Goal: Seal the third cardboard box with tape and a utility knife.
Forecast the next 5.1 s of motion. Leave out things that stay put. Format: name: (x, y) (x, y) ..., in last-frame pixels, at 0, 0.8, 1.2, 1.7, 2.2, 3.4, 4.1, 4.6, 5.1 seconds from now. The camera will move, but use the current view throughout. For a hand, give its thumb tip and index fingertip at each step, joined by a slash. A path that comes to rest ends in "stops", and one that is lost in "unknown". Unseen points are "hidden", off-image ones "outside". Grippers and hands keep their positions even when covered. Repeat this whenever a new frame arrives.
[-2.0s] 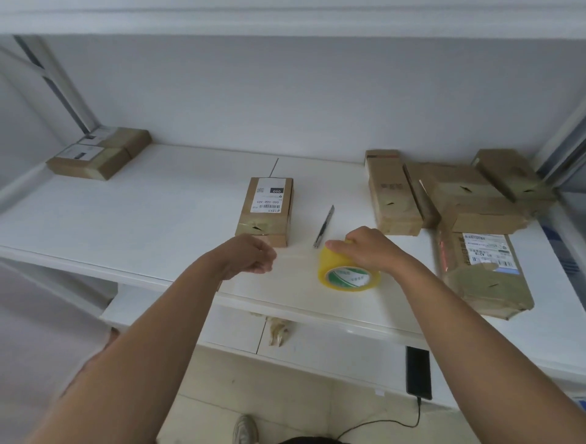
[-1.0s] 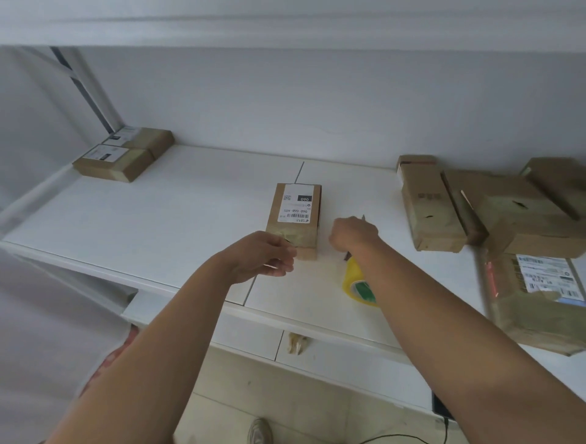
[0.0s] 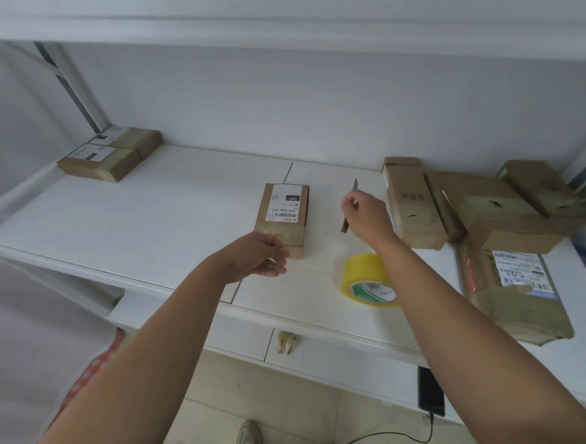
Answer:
yellow roll of packing tape: (371, 280) (383, 290) (397, 292) (420, 302) (401, 300) stops
slim metal utility knife: (350, 206) (396, 247) (398, 254) (400, 263) (346, 214) (329, 242) (326, 249) (321, 251) (323, 240)
left hand: (284, 255)/(286, 256) (293, 240)/(294, 243) (284, 259)/(285, 262) (283, 269)/(285, 270) (278, 271)/(278, 270) (281, 265)/(282, 268) (285, 271)/(282, 273) (281, 270)/(280, 273) (283, 267)/(282, 269)
right hand: (347, 201)/(344, 209) (389, 247)/(384, 252) (394, 248)/(390, 259) (402, 262)/(408, 269) (340, 215)/(336, 220) (331, 239)/(326, 245) (328, 247)/(324, 253) (322, 253)/(319, 255) (326, 242)/(324, 245)

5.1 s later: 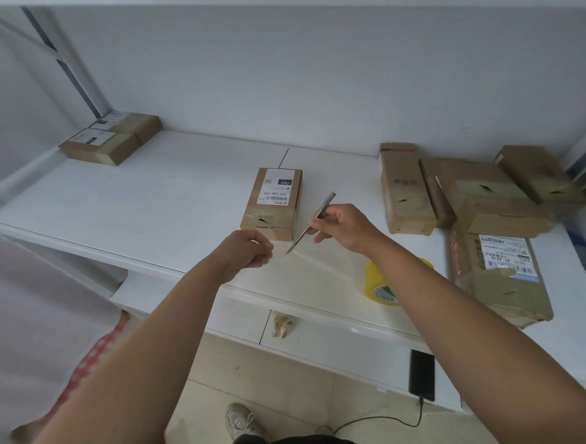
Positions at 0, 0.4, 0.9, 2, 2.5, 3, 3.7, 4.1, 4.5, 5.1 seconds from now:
slim metal utility knife: (311, 222) (313, 220) (329, 204) (321, 212) stops
left hand: (270, 247)/(269, 249) (273, 248)/(270, 252) (272, 247)/(270, 251) (255, 240)/(255, 243) (251, 240)/(249, 244) (259, 243)/(258, 241) (255, 232)/(268, 212) (240, 242)/(259, 223) (236, 197)/(246, 210) (236, 198)/(241, 206)
right hand: (312, 223)/(309, 226) (313, 220)/(313, 222) (330, 209)/(327, 207) (316, 257)/(316, 258) (287, 278)/(305, 266) (273, 228)/(294, 245) (303, 213)/(300, 211) (272, 210)/(267, 209) (265, 208)/(261, 207) (267, 202)/(269, 193)

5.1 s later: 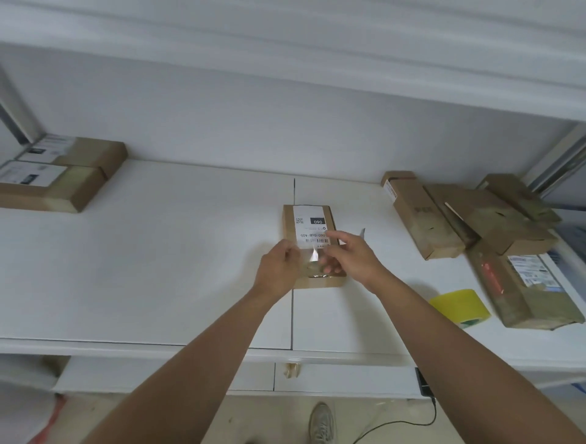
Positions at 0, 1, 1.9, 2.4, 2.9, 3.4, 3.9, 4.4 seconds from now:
left hand: (293, 248)/(299, 257) (302, 252)/(303, 256) (314, 264)/(312, 258) (311, 256)/(304, 249) (303, 261)/(297, 249) (301, 264)/(296, 249) (299, 264)/(297, 253) (297, 267)/(291, 259)
right hand: (325, 248)/(321, 237) (318, 295)/(315, 274) (331, 259)/(331, 259) (334, 262)/(333, 248) (333, 267)/(328, 256) (328, 273)/(322, 267) (321, 291)/(318, 264) (321, 298)/(314, 272)

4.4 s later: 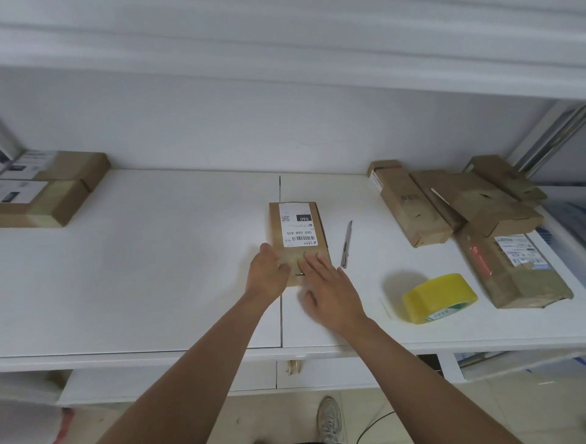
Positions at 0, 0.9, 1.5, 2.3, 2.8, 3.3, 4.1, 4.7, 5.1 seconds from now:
small cardboard box with white label: (299, 242) (297, 242) (282, 245) (284, 284) (287, 282) (292, 286) stops
yellow roll of packing tape: (440, 298) (440, 298) (440, 298) (440, 298) (445, 303) (452, 304) stops
left hand: (283, 264)/(276, 257) (285, 299)/(292, 271) (283, 294)/(281, 259) (287, 341)/(274, 301) (329, 309)/(304, 281) (385, 307)/(380, 285) (365, 314)/(375, 311) (364, 312)/(364, 285) (356, 307)/(352, 304)
right hand: (309, 293)/(301, 267) (301, 290)/(306, 254) (289, 288)/(293, 252) (304, 337)/(292, 298) (399, 286)/(403, 272) (426, 281)/(447, 289) (430, 282)/(449, 291) (432, 286)/(449, 292) (433, 285)/(451, 293)

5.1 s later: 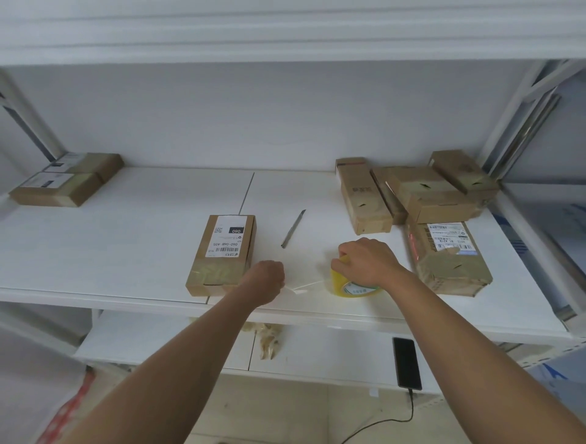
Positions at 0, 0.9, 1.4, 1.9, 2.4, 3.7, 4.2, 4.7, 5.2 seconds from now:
small cardboard box with white label: (223, 255) (223, 255) (223, 255) (224, 254) (224, 254) (225, 254) (222, 255) (220, 252) (205, 238)
yellow roll of packing tape: (355, 277) (302, 257) (286, 255) (288, 266) (290, 266) (292, 267) (290, 266) (293, 265) (259, 244)
left hand: (279, 278)/(279, 276) (208, 261)/(213, 259) (197, 257)/(196, 258) (201, 264)/(194, 256) (202, 270)/(199, 262) (234, 315)/(232, 282) (251, 296)/(233, 266) (242, 284)/(236, 264) (214, 266)/(202, 246)
right hand: (336, 258)/(353, 266) (288, 235)/(306, 241) (270, 234)/(285, 243) (272, 247)/(288, 256) (273, 249)/(289, 257) (272, 248)/(281, 252) (270, 262)/(285, 245) (297, 269)/(300, 239) (269, 244)/(265, 213)

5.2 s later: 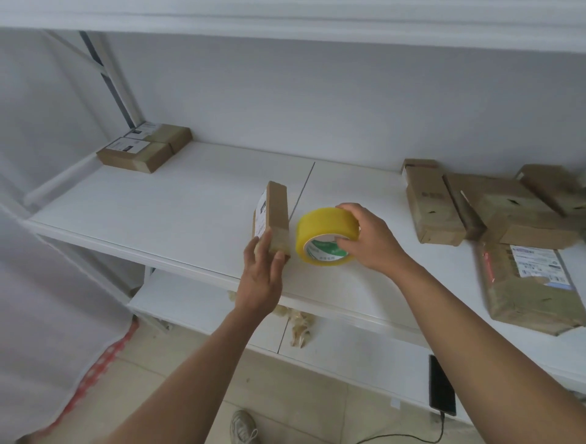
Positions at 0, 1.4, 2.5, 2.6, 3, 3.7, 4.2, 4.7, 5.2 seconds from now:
small cardboard box with white label: (272, 222) (263, 228) (258, 224) (252, 224) (282, 224) (283, 218) (280, 219) (272, 224) (271, 224)
yellow roll of packing tape: (327, 237) (304, 222) (296, 246) (286, 243) (255, 225) (262, 227) (280, 233) (303, 239) (316, 247)
left hand: (280, 251)/(269, 229) (275, 252)/(257, 227) (270, 263)/(260, 232) (262, 265)/(250, 232) (250, 247)/(244, 244) (288, 258)/(232, 235) (290, 262)/(235, 235) (286, 263)/(235, 239) (287, 262)/(240, 236)
right hand: (337, 238)/(337, 207) (316, 219)/(307, 190) (303, 257)/(314, 231) (293, 260)/(302, 235) (254, 240)/(270, 217) (268, 247)/(280, 224) (281, 253)/(293, 221) (308, 257)/(321, 240) (324, 255)/(330, 237)

